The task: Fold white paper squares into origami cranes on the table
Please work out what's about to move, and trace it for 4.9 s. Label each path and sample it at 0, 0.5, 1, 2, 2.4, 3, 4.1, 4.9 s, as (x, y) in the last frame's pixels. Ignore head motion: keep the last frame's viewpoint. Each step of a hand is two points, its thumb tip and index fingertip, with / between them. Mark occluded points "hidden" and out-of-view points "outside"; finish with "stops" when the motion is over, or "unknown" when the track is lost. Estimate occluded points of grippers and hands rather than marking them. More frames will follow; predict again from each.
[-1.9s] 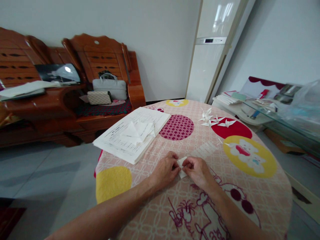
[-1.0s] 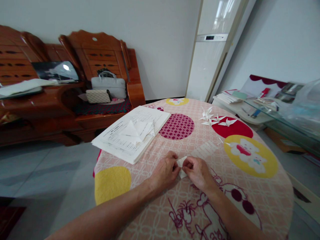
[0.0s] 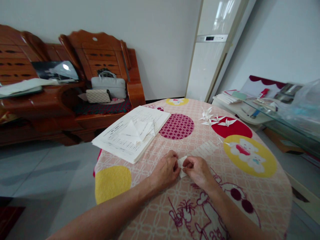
small folded white paper square: (182, 167) (184, 167) (182, 167) (182, 167) (183, 167) (187, 162) (187, 166) (187, 166)
left hand: (177, 168)/(177, 171) (178, 168)/(177, 171) (177, 168)/(177, 170) (174, 163)/(179, 160) (183, 162)/(178, 165) (186, 158)/(181, 163) (183, 160)/(182, 161) (187, 158)/(184, 161)
right hand: (186, 169)/(184, 168) (194, 172)/(188, 169) (186, 168)/(184, 169) (186, 172)/(184, 170) (187, 171)/(185, 171) (191, 158)/(192, 166) stops

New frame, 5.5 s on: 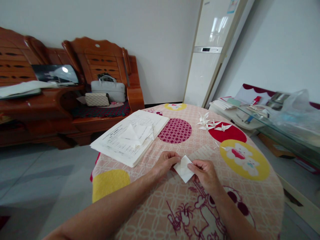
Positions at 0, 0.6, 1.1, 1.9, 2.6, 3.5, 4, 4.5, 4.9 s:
left hand: (182, 160)/(180, 164) (182, 161)/(180, 165) (182, 163)/(180, 165) (182, 165)/(180, 166) (183, 167)/(180, 168) (181, 166)/(179, 167) stops

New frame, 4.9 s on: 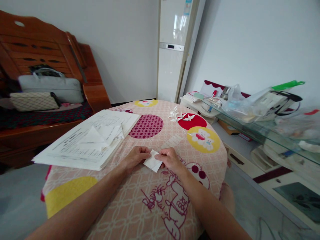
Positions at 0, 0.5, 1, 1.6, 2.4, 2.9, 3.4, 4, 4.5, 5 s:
small folded white paper square: (154, 161) (153, 162) (153, 161) (154, 161) (154, 158) (154, 158) (154, 156) (155, 154) (151, 164) (150, 164)
left hand: (153, 156)/(152, 157) (153, 157)/(151, 158) (152, 156)/(150, 157) (154, 156)/(150, 160) (155, 157)/(154, 161) (155, 155)/(151, 162) (153, 154)/(150, 159) (149, 155)/(150, 156) (144, 170)/(144, 172) (147, 175)/(149, 174)
right hand: (154, 156)/(157, 162) (155, 157)/(157, 163) (155, 157)/(158, 162) (156, 156)/(158, 162) (158, 154)/(163, 160) (160, 154)/(165, 161) (161, 153)/(165, 161) (164, 155)/(162, 159) (160, 169)/(159, 172) (156, 172)/(155, 174)

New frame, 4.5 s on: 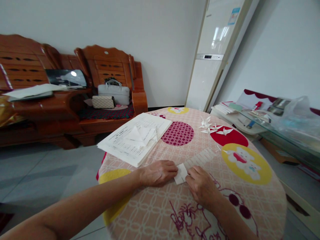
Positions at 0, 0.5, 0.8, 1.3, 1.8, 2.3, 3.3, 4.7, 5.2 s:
left hand: (174, 178)/(174, 180) (177, 184)/(178, 184) (177, 182)/(178, 184) (176, 174)/(175, 177) (175, 174)/(173, 178) (171, 176)/(175, 175) (173, 178)/(176, 183) unknown
right hand: (190, 183)/(188, 186) (186, 185)/(184, 186) (184, 182)/(184, 187) (185, 175)/(185, 183) (183, 175)/(184, 180) (183, 174)/(183, 180) (182, 175)/(183, 180) (189, 175)/(189, 181) (189, 177)/(188, 180)

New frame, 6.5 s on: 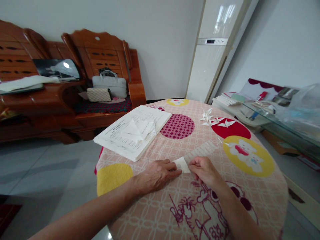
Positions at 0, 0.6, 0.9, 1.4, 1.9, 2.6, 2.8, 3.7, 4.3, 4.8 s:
left hand: (174, 177)/(181, 174) (173, 178)/(181, 174) (173, 177)/(181, 174) (173, 177)/(182, 174) (173, 178)/(181, 174) (171, 188)/(180, 176) (171, 188)/(180, 176) (172, 186)/(182, 175) (171, 186)/(181, 175) (169, 186)/(176, 179)

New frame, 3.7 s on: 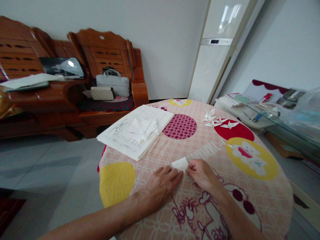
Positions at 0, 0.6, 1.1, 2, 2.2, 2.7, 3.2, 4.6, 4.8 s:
small folded white paper square: (181, 165) (182, 166) (180, 166) (187, 156) (190, 159) (185, 167) (183, 166) (182, 171) (182, 171)
left hand: (173, 186)/(184, 175) (173, 186)/(183, 175) (171, 186)/(178, 179) (187, 160)/(185, 153) (189, 159)/(186, 151) (185, 164)/(185, 152) (184, 163)/(183, 153) (180, 169)/(182, 173) (180, 180)/(182, 173)
right hand: (188, 170)/(189, 174) (197, 172)/(194, 172) (189, 171)/(189, 170) (185, 165)/(185, 167) (184, 167)/(186, 170) (190, 164)/(192, 173) (188, 166)/(185, 169) (192, 174)/(186, 177) (189, 177)/(186, 177)

